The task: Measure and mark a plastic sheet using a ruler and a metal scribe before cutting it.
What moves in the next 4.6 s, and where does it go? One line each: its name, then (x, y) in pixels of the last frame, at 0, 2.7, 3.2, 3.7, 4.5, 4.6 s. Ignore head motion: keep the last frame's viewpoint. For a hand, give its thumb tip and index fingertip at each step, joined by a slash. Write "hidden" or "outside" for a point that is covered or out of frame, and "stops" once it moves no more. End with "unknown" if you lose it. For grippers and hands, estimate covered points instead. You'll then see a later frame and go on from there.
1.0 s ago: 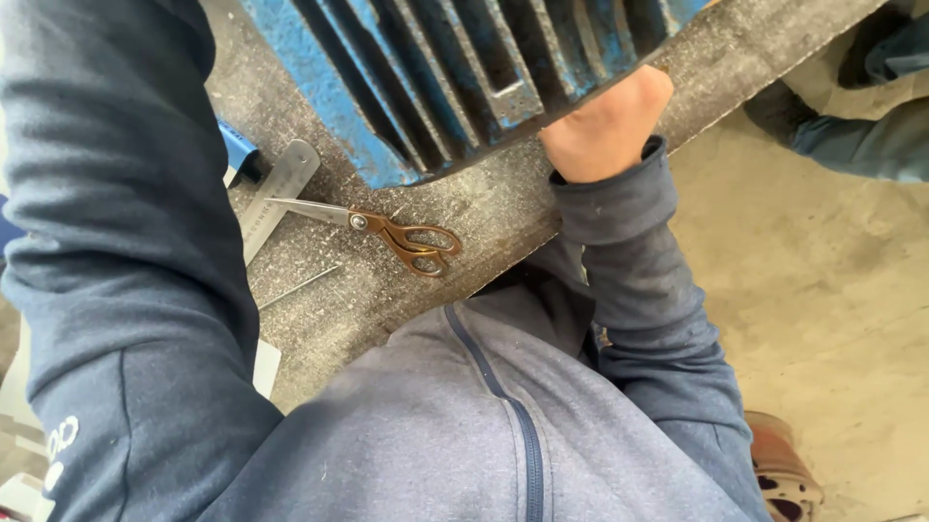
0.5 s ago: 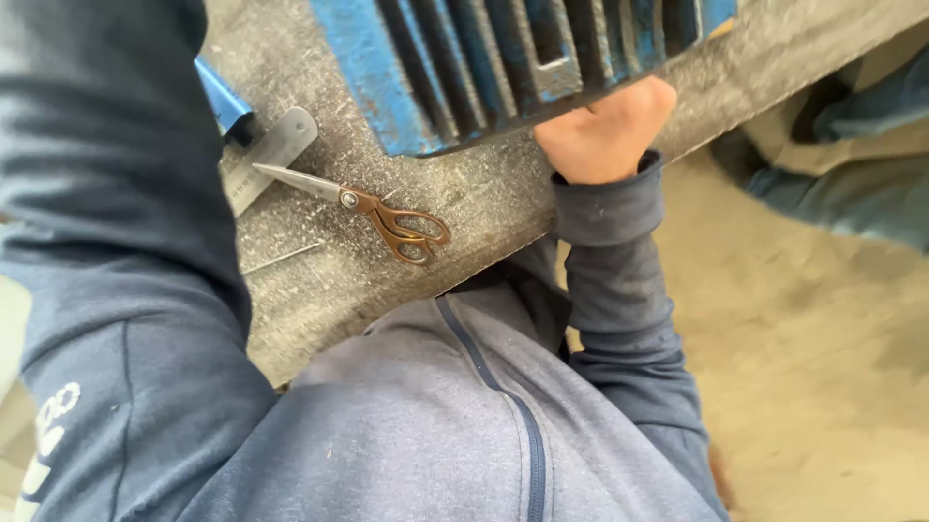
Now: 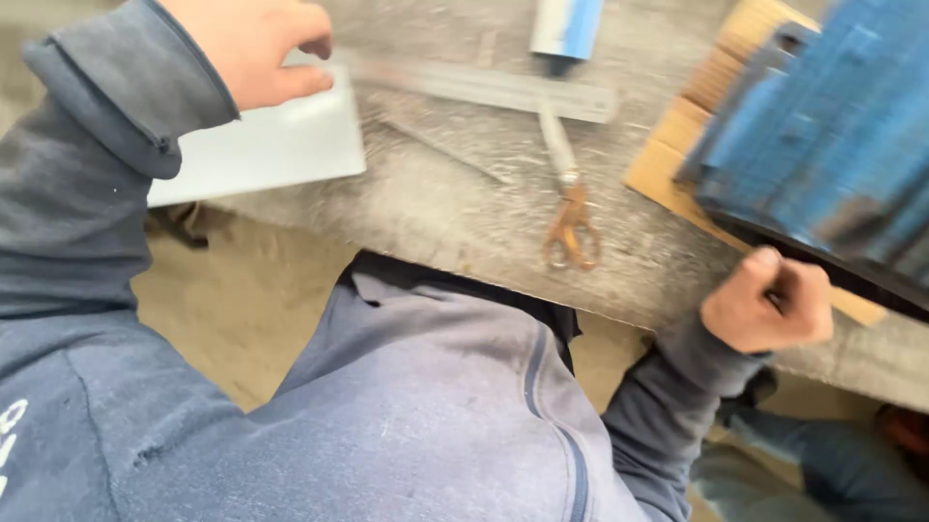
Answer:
long steel ruler: (421, 78) (363, 161) (382, 171) (407, 184) (317, 230) (326, 214)
small translucent plastic sheet: (261, 142) (261, 142) (261, 142) (261, 142) (261, 142) (324, 254)
left hand: (342, 77)/(328, 54) outside unknown
right hand: (761, 258)/(760, 274) (627, 167)/(638, 182) (549, 186)/(568, 160) (482, 174)/(463, 163) (516, 242)/(502, 234) (517, 245)/(500, 233)

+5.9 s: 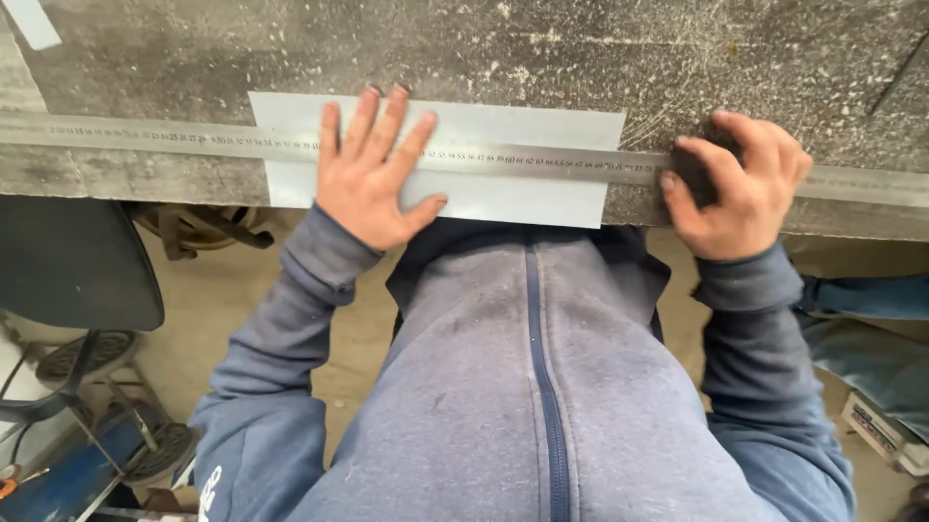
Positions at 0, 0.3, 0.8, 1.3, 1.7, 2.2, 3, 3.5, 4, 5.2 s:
long steel ruler: (472, 160) (428, 144) (421, 134) (418, 116) (418, 119) (423, 117) (489, 117) (441, 104) (377, 123) (374, 121)
small translucent plastic sheet: (438, 160) (446, 150) (430, 154) (431, 153) (431, 157) (438, 152) (482, 163) (482, 141) (418, 176) (412, 165)
thin metal scribe: (900, 73) (900, 73) (900, 73) (900, 73) (900, 73) (900, 73) (900, 73) hidden hidden (644, 136)
left hand: (438, 186)/(431, 116) (372, 163)/(334, 118) (361, 169)/(326, 129) (369, 173)/(323, 117) (367, 172)/(324, 116) (362, 168)/(326, 113) (375, 171)/(349, 108) (388, 155)/(353, 95) (363, 172)/(327, 122) (356, 172)/(321, 122)
right hand: (666, 178)/(683, 149) (595, 177)/(601, 164) (580, 178)/(587, 151) (580, 178)/(589, 137) (582, 180)/(591, 139) (583, 181)/(595, 137) (695, 156)/(731, 114) (927, 29)/outside (915, 54)/(902, 61) (659, 128)/(670, 88)

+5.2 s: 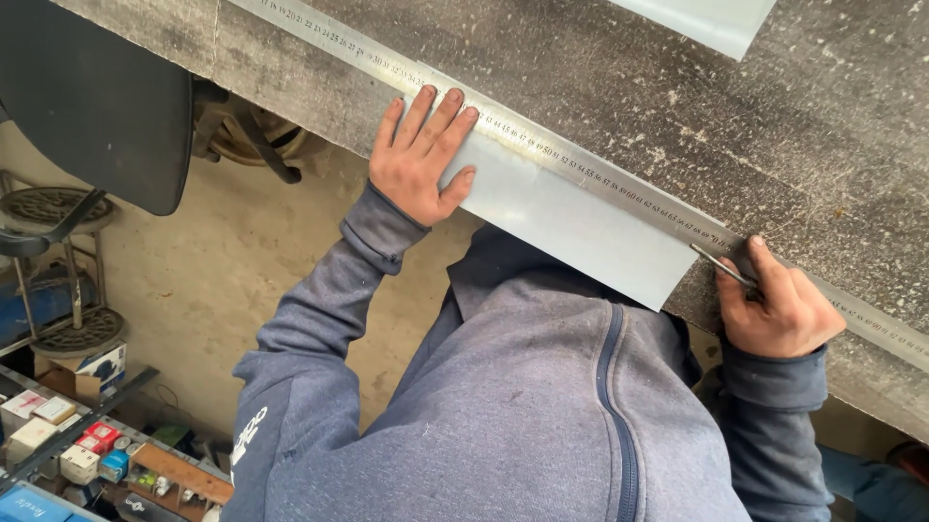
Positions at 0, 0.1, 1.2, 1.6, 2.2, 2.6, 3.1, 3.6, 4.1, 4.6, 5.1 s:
long steel ruler: (508, 133) (510, 134) (551, 140) (532, 133) (459, 147) (461, 159) (442, 160) (442, 160) (445, 165) (446, 154) (447, 144)
small translucent plastic sheet: (544, 196) (545, 197) (529, 174) (533, 170) (461, 191) (460, 202) (447, 210) (449, 209) (446, 208) (446, 197) (446, 186)
thin metal scribe: (740, 277) (737, 279) (732, 275) outside (547, 226) (484, 117) (359, 55) (352, 64) (385, 67) (478, 91) (452, 82)
left hand: (469, 167)/(469, 110) (472, 168)/(472, 111) (467, 151)/(464, 96) (466, 152)/(454, 91) (435, 132)/(357, 85) (444, 148)/(352, 104) (447, 169)/(363, 115) (448, 167)/(366, 115) (442, 163)/(364, 115) unknown
right hand: (728, 269)/(755, 244) (725, 272)/(754, 247) (717, 257)/(750, 236) outside/(900, 228) (499, 225)/(478, 206) (444, 134)/(441, 130) (346, 79)/(354, 73) (340, 81)/(350, 75) (357, 95)/(361, 91) (436, 129)/(451, 122) (432, 113)/(441, 107)

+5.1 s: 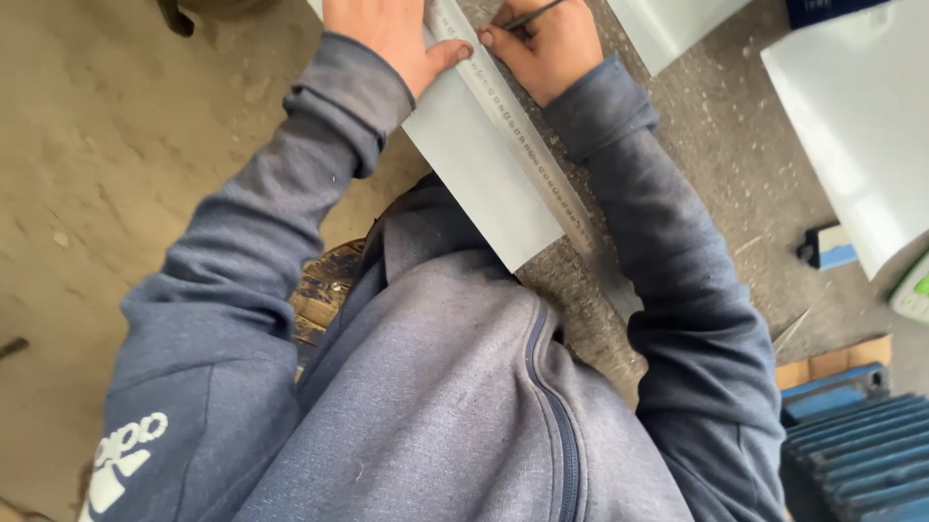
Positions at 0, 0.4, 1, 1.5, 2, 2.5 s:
long steel ruler: (476, 73) (482, 26) (484, 18) (491, 18) (508, 78) (507, 95)
small translucent plastic sheet: (450, 116) (443, 48) (441, 45) (451, 40) (457, 64) (464, 80)
thin metal scribe: (533, 15) (565, 41) (619, 84) (617, 80) (600, 121) (643, 220)
left hand: (472, 52)/outside (518, 103)/(473, 12) (508, 102)/(477, 13) (514, 158)/(505, 84) (505, 221)/(544, 166) (502, 224)/(538, 176)
right hand: (486, 30)/(497, 30) outside (550, 82)/(562, 84) (551, 90)/(561, 85) (544, 121)/(555, 119) (581, 216)/(589, 209)

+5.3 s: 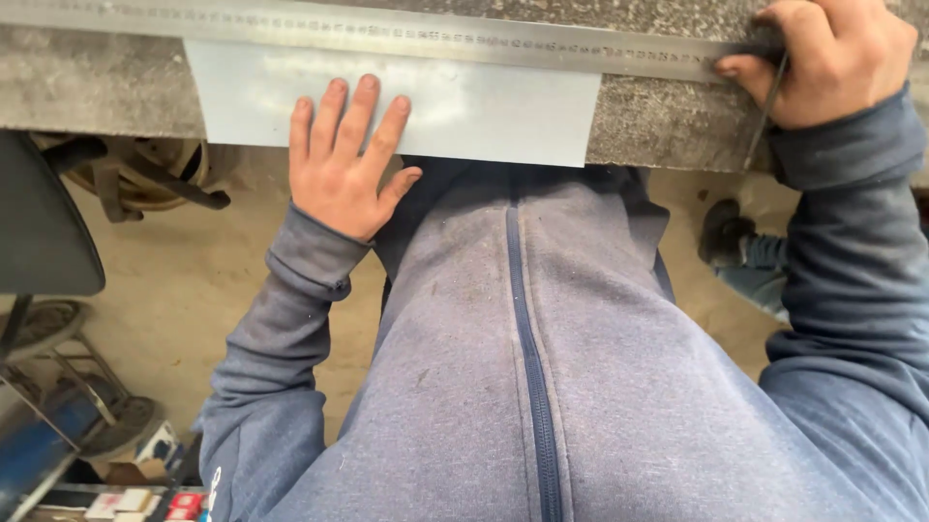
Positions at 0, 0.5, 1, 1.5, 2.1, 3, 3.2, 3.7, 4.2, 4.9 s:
long steel ruler: (377, 30) (389, 6) outside outside (291, 52) (231, 31) (247, 18) (254, 13) (242, 20) (210, 23)
small translucent plastic sheet: (395, 99) (341, 124) (313, 141) (282, 72) (254, 104) (202, 66) (207, 51) (206, 55) (209, 68) (193, 72)
thin metal scribe: (769, 101) (875, 65) outside outside (836, 75) (437, 72) (438, 66) (441, 61) (427, 65) (421, 67)
left hand: (418, 166)/(401, 101) (379, 203)/(350, 131) (359, 108)/(297, 46) (330, 86)/(252, 38) (361, 100)/(274, 89) (183, 31)/(48, 10) (183, 24)/outside (181, 25)/(43, 7) (174, 36)/(45, 24) (157, 23)/(37, 25)

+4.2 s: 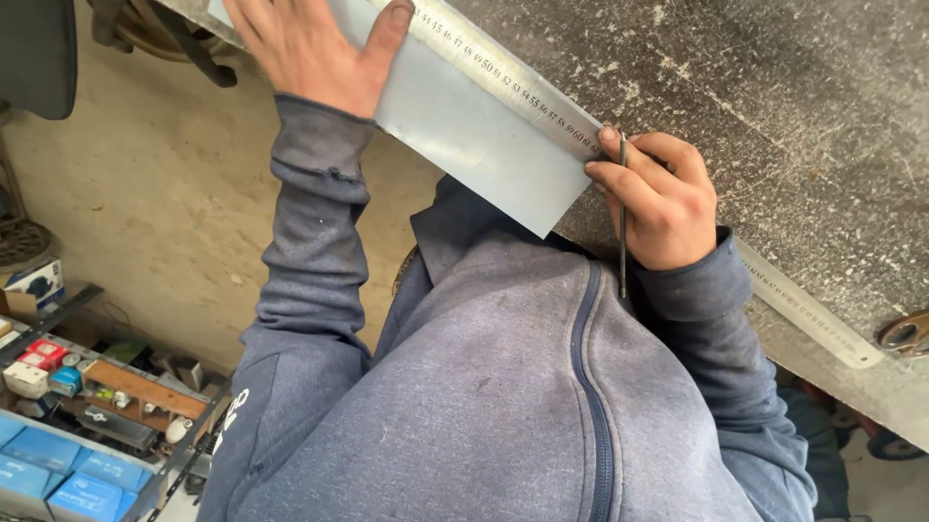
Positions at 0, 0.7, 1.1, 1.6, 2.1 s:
long steel ruler: (486, 65) (459, 53) (473, 66) (475, 66) (482, 68)

